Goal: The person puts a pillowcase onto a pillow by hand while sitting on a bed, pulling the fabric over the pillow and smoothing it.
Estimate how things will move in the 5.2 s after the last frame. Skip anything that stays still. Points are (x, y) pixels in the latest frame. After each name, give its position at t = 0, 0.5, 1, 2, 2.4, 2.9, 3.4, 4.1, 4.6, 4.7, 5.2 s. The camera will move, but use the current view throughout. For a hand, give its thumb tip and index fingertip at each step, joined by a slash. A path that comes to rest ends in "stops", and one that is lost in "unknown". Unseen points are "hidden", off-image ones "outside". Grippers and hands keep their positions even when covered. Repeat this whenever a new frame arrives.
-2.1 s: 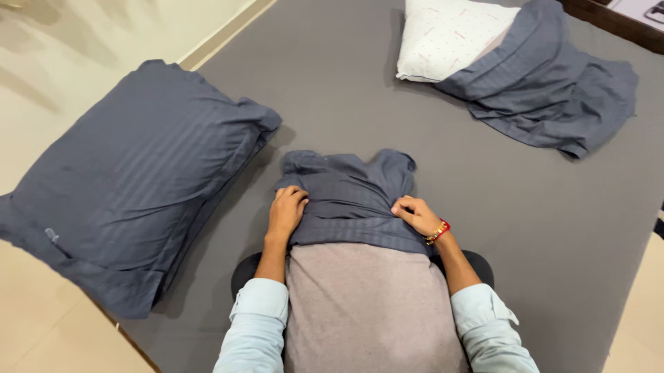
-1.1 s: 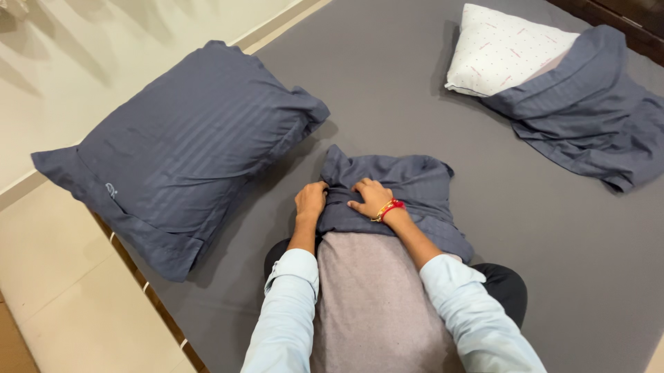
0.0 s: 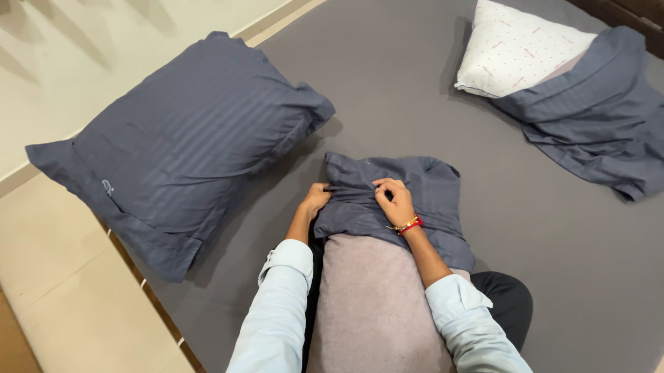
dark gray striped pillowcase: (394, 202) (392, 204) (392, 203) (389, 203) (390, 204) (385, 202) (382, 203) (384, 204) (379, 202) stops
left hand: (332, 195)/(338, 188) (324, 200)/(326, 196) (326, 203)/(328, 194) (313, 205)/(314, 203) (330, 198)/(329, 195) (324, 187)/(313, 190) (307, 192)/(303, 197) (345, 207)/(344, 201) (346, 203)/(340, 206) (345, 201)/(339, 202) (335, 194)/(325, 201)
right hand: (378, 192)/(379, 194) (357, 208)/(359, 203) (357, 203)/(359, 202) (358, 198)/(361, 196) (350, 211)/(353, 203) (352, 209)/(351, 207) (349, 206)/(352, 199) (352, 213)/(358, 215) (385, 216)/(390, 213) (390, 215)/(393, 213) (417, 210)/(422, 211)

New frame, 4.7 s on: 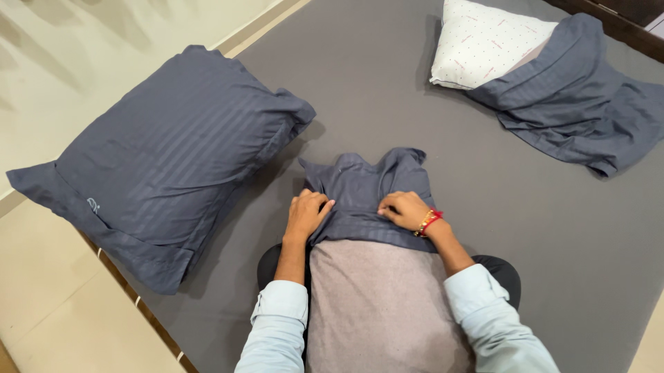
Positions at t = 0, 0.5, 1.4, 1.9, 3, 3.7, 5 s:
dark gray striped pillowcase: (365, 199) (365, 198) (380, 203) (381, 201) (368, 188) (362, 192) (382, 192)
dusty pink pillow: (376, 296) (382, 294) (388, 298) (388, 295) (383, 283) (381, 282) (386, 285)
left hand: (333, 202)/(327, 204) (322, 197)/(313, 204) (374, 179)/(363, 165) (383, 179)/(375, 171) (364, 155)/(360, 153) (387, 160)/(374, 155) (380, 195)/(377, 195)
right hand: (378, 212)/(380, 210) (404, 205)/(409, 205) (416, 202)/(417, 202) (414, 208)/(429, 214) (411, 190)/(410, 189) (408, 179)/(408, 185) (420, 184)/(422, 182)

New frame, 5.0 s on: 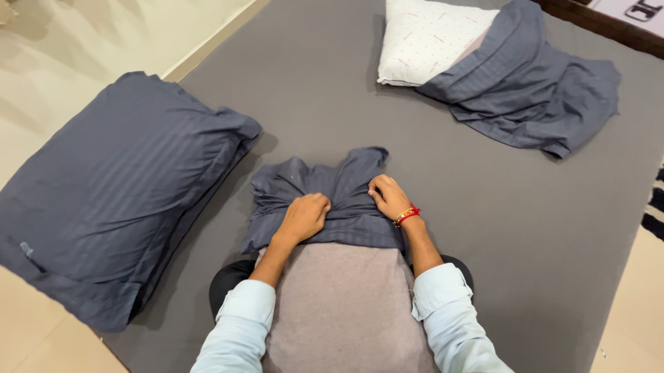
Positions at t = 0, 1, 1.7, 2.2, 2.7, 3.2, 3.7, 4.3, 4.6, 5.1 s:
dark gray striped pillowcase: (332, 203) (323, 206) (330, 208) (328, 212) (326, 214) stops
dusty pink pillow: (340, 298) (336, 298) (327, 306) (320, 309) (321, 308) (315, 307) (324, 304) (327, 303) (323, 305) (320, 305)
left hand: (328, 207)/(326, 206) (271, 207)/(272, 205) (267, 216)/(267, 205) (261, 229)/(263, 220) (260, 234)/(260, 233) (254, 216)/(259, 203) (261, 211)/(261, 212) (262, 214)/(261, 215) (256, 226)/(255, 225) (271, 218)/(272, 207)
right hand: (370, 191)/(373, 189) (364, 193)/(367, 189) (278, 216)/(282, 209) (278, 212)/(282, 208) (276, 224)/(283, 220) (272, 224)/(271, 219) (278, 217)/(281, 205) (280, 221)/(284, 213) (281, 218)/(285, 215) (287, 224)/(286, 211)

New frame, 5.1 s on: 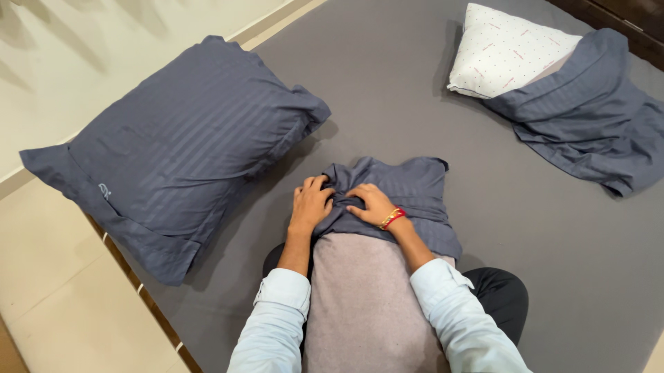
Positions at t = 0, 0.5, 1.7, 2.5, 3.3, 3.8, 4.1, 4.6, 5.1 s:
dusty pink pillow: (371, 293) (382, 293) (393, 299) (387, 290) (393, 287) (387, 285) (385, 283) (378, 286) (376, 286)
left hand: (331, 202)/(333, 191) (331, 199)/(322, 198) (418, 213)/(407, 213) (401, 164)/(392, 163) (391, 154)/(382, 160) (362, 177)/(354, 158) (316, 169)/(313, 173) (302, 174)/(302, 170) (318, 195)/(322, 191)
right hand: (348, 209)/(348, 197) (397, 218)/(396, 207) (436, 213)/(434, 212) (435, 203)/(432, 204) (438, 224)/(439, 226) (432, 197)/(433, 197) (438, 203)/(438, 203) (345, 204)/(347, 186) (348, 195)/(350, 191)

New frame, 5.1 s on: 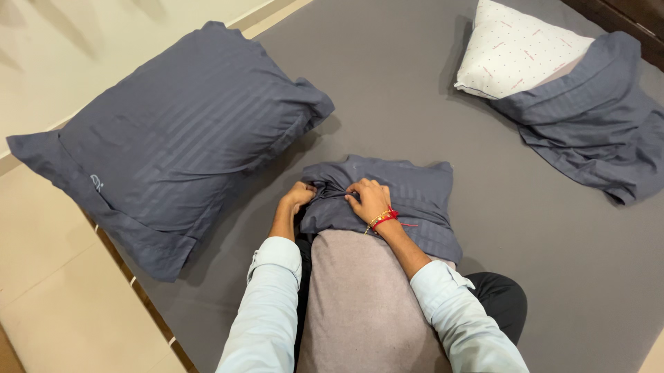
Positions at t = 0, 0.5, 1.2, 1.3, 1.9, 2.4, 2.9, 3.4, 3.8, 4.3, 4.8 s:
dark gray striped pillowcase: (380, 201) (380, 202) (379, 202) (378, 200) (372, 206) (376, 203) (378, 202) (387, 206) (383, 204) (372, 191) (356, 184)
dusty pink pillow: (371, 290) (367, 291) (367, 293) (365, 293) (363, 298) (365, 297) (376, 299) (381, 304) (377, 302) (392, 286) (391, 281)
left hand: (316, 195)/(320, 191) (317, 198)/(321, 195) (311, 210)/(319, 208) (311, 211)/(319, 210) (309, 197)/(312, 187) (330, 203)/(318, 207) (332, 206)/(340, 202) (336, 221)/(335, 212) (333, 206)/(326, 198) (441, 211)/(411, 168) (383, 193)/(379, 185)
right hand: (346, 197)/(348, 193) (349, 190)/(353, 191) (357, 184)/(363, 186) (356, 185)/(362, 186) (340, 210)/(343, 208) (340, 214)/(345, 202) (390, 221)/(397, 211) (419, 221)/(427, 215) (422, 219)/(435, 216) (463, 182)/(422, 185) (440, 186)/(419, 180)

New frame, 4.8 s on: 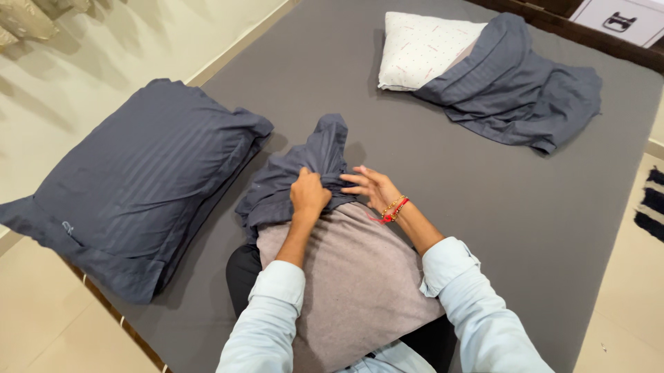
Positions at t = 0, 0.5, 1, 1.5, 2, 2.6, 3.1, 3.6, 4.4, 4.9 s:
dark gray striped pillowcase: (296, 184) (288, 154) (290, 141) (329, 139) (328, 175) (337, 183) (340, 180) (342, 194) (338, 183) (337, 194)
dusty pink pillow: (344, 264) (342, 265) (296, 257) (352, 243) (350, 255) (355, 257) (356, 255) (357, 259) (347, 243) (348, 251)
left hand: (322, 188)/(318, 182) (325, 167)/(286, 161) (263, 170)/(262, 163) (289, 196)/(287, 187) (308, 209)/(306, 193) (293, 224)/(291, 213) (299, 217)/(300, 208) (291, 235)/(292, 230) (275, 235)/(276, 222) (302, 243)/(296, 242)
right hand: (362, 169)/(352, 171) (326, 189)/(319, 171) (322, 209)/(311, 212) (390, 150)/(409, 145) (377, 186)/(375, 185) (405, 207)/(409, 194) (405, 208)/(404, 204) (413, 222)/(413, 216) (410, 223)/(408, 220) (402, 230)/(403, 226)

